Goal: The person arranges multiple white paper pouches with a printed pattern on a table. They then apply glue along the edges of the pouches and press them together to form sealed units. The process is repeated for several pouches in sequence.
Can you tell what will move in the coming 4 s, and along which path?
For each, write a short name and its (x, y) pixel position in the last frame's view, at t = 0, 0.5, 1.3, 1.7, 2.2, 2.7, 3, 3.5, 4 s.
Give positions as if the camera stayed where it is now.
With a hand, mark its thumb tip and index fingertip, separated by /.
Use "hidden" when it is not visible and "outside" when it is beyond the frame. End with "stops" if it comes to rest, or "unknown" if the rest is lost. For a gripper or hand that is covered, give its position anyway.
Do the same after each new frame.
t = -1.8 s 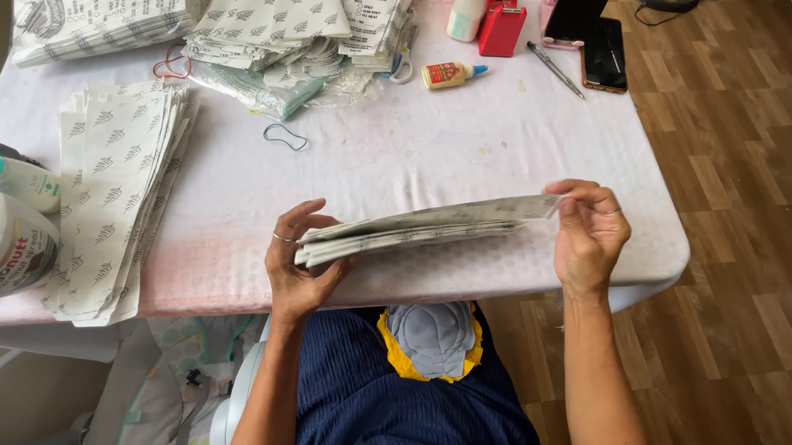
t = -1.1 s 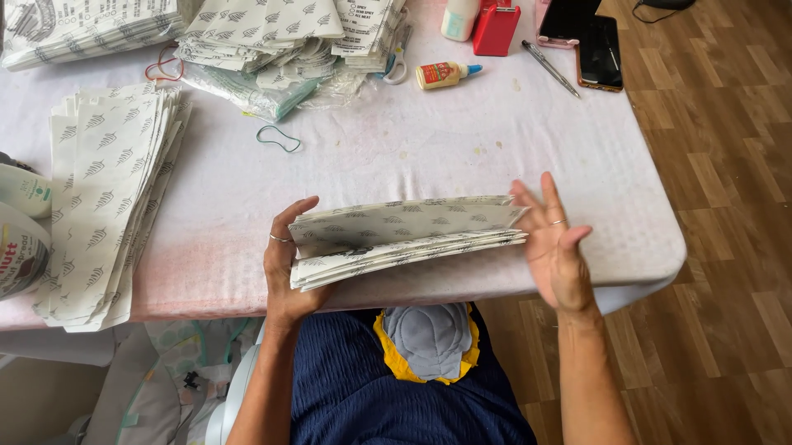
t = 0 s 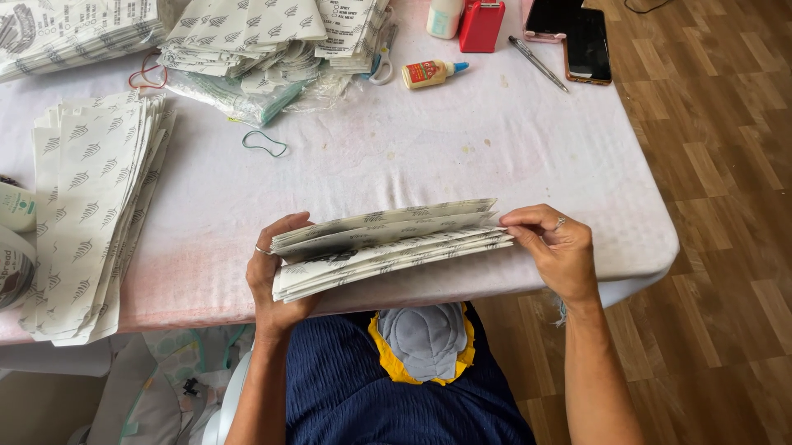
right hand: (507, 226)/(501, 223) (500, 218)/(495, 216) (508, 234)/(502, 235) (511, 229)/(503, 227) (495, 238)/(500, 217) (506, 232)/(502, 219) (502, 231)/(496, 226) (473, 245)/(478, 214) (500, 260)/(508, 213)

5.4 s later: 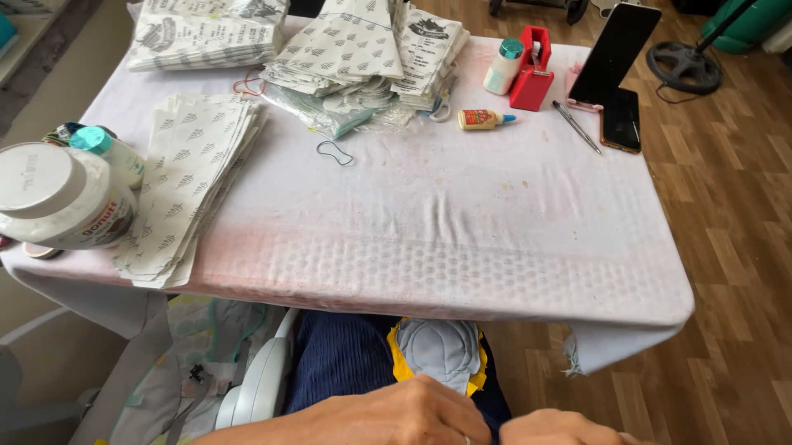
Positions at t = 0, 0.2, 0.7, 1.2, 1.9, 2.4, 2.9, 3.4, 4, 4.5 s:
bundle of printed paper pouches: hidden hidden (476, 383) (456, 417) (463, 379) (436, 348) (424, 174) (419, 95) hidden hidden
left hand: outside outside (469, 383)/(446, 385) (447, 411)/(459, 409) (458, 375)/(449, 372) (419, 335)/(419, 325) (220, 216)/(175, 176) (219, 215)/(198, 181) (289, 210)/(237, 179) (362, 259)/(354, 218)
right hand: (536, 410)/(507, 399) (509, 442)/(512, 441) (475, 417)/(475, 361) (474, 411)/(477, 406) (480, 372)/(478, 365) (487, 323)/(464, 294) unknown

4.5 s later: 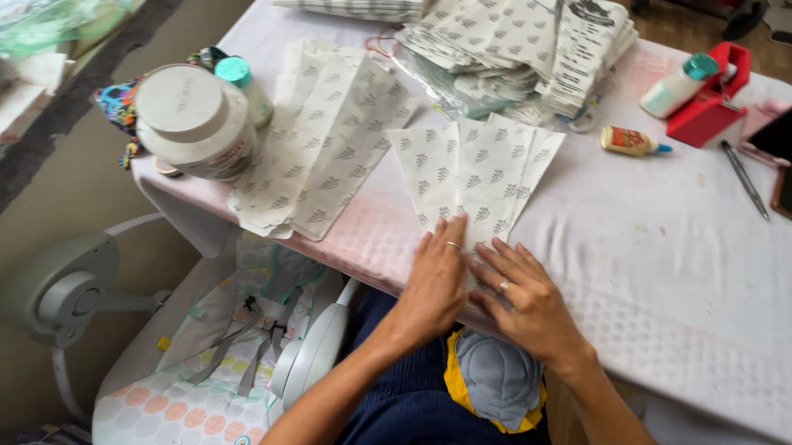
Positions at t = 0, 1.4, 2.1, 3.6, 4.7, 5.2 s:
white printed paper pouch: (525, 177) (585, 242) (583, 246) outside outside outside
white printed paper pouch: (483, 173) (522, 215) (522, 215) (651, 267) (655, 272) (649, 271)
white printed paper pouch: (429, 179) (432, 197) stops
left hand: (461, 264)/(464, 218) (551, 331)/(552, 331) (535, 332)/(550, 324) (628, 349)/(634, 324) (630, 364)/(630, 363) (603, 361)/(629, 336)
right hand: (478, 292)/(471, 262) (566, 340)/(573, 342) (574, 340)/(573, 334) outside (644, 371)/(651, 374) (663, 375)/(662, 362)

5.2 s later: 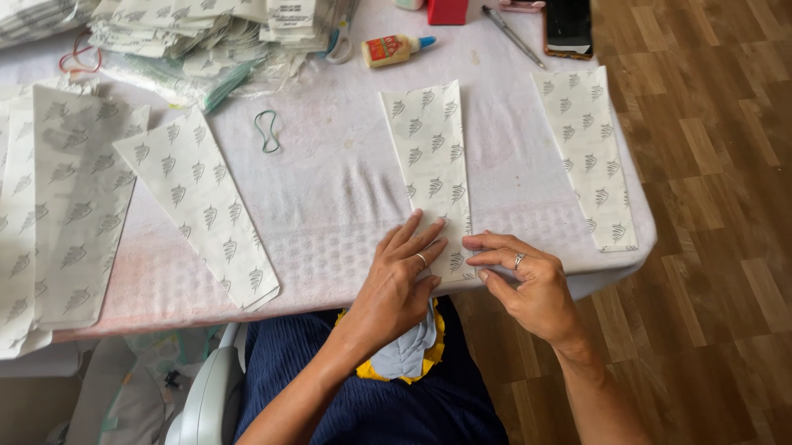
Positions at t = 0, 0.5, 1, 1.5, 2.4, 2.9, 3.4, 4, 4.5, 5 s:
white printed paper pouch: (587, 157) (599, 155) (609, 161) stops
white printed paper pouch: (432, 177) (533, 166) (554, 165) stops
white printed paper pouch: (202, 206) (202, 206) (202, 206) (198, 192) (362, 183) (361, 188) (364, 187) (445, 179) (506, 166) (505, 170)
left hand: (436, 280)/(446, 246) (526, 264)/(541, 231) (555, 264)/(572, 228) (269, 268)/(276, 223) (387, 298)/(377, 277) (380, 287)/(377, 284) (379, 286)/(379, 273) (451, 283)/(465, 244) (508, 271)/(522, 233) (506, 274)/(525, 235)
right hand: (480, 268)/(469, 259) (613, 242)/(615, 222) (619, 245)/(625, 225) (644, 247)/(651, 232) (393, 298)/(389, 277) (396, 286)/(397, 287) (395, 280)/(397, 278) (563, 257)/(562, 236) (563, 259)/(568, 237) (564, 260)/(571, 239)

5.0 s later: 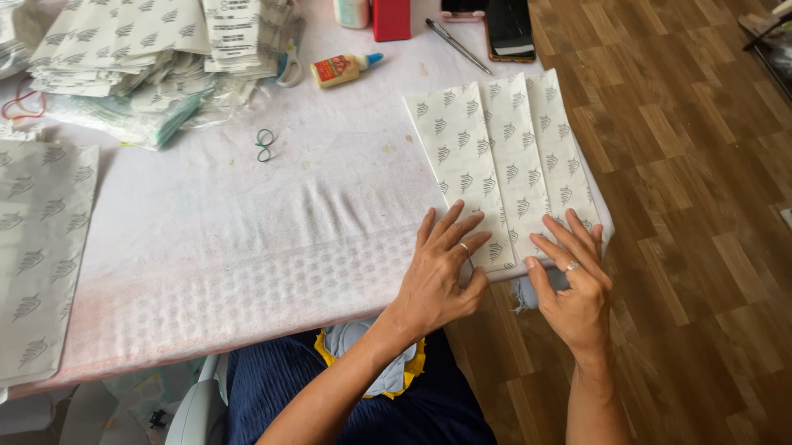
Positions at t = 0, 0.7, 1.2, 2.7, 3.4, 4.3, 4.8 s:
white printed paper pouch: hidden (109, 226) (311, 194) (335, 196) (375, 189) (416, 181) (416, 181)
white printed paper pouch: hidden hidden (219, 234) (210, 229) (210, 229) (210, 229) (329, 195)
left hand: (473, 276)/(487, 237) (78, 272)/(42, 242) (283, 247)/(231, 221) (370, 289)/(362, 287) (394, 289)/(397, 255) (350, 290)/(362, 252) (347, 276)/(355, 238)
right hand: (527, 257)/(530, 236) (502, 248)/(504, 236) (313, 321)/(294, 286) (373, 289)/(382, 289) (483, 258)/(475, 243) (492, 264)/(488, 248) (440, 276)/(431, 264)

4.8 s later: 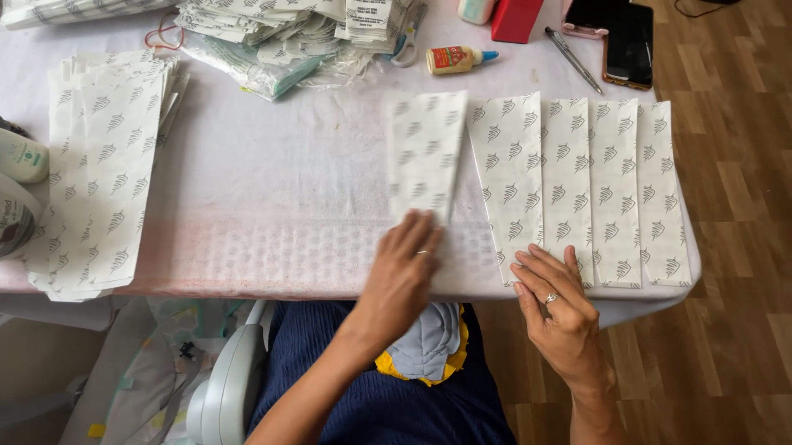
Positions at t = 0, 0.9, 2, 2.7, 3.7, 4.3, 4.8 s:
white printed paper pouch: (423, 179) (464, 177) (469, 178) stops
white printed paper pouch: hidden hidden hidden (169, 173) (414, 184) stops
left hand: (423, 261)/(440, 227) (482, 293)/(475, 274) (468, 276)/(469, 274) (178, 225)/(171, 183) (441, 224)/(429, 184) (425, 296)/(417, 286) (419, 280)/(416, 281)
right hand: (518, 283)/(513, 269) (484, 286)/(484, 265) (490, 275)/(494, 271) (492, 278)/(480, 262) (499, 279)/(476, 264) (438, 299)/(441, 282) (434, 281)/(440, 281)

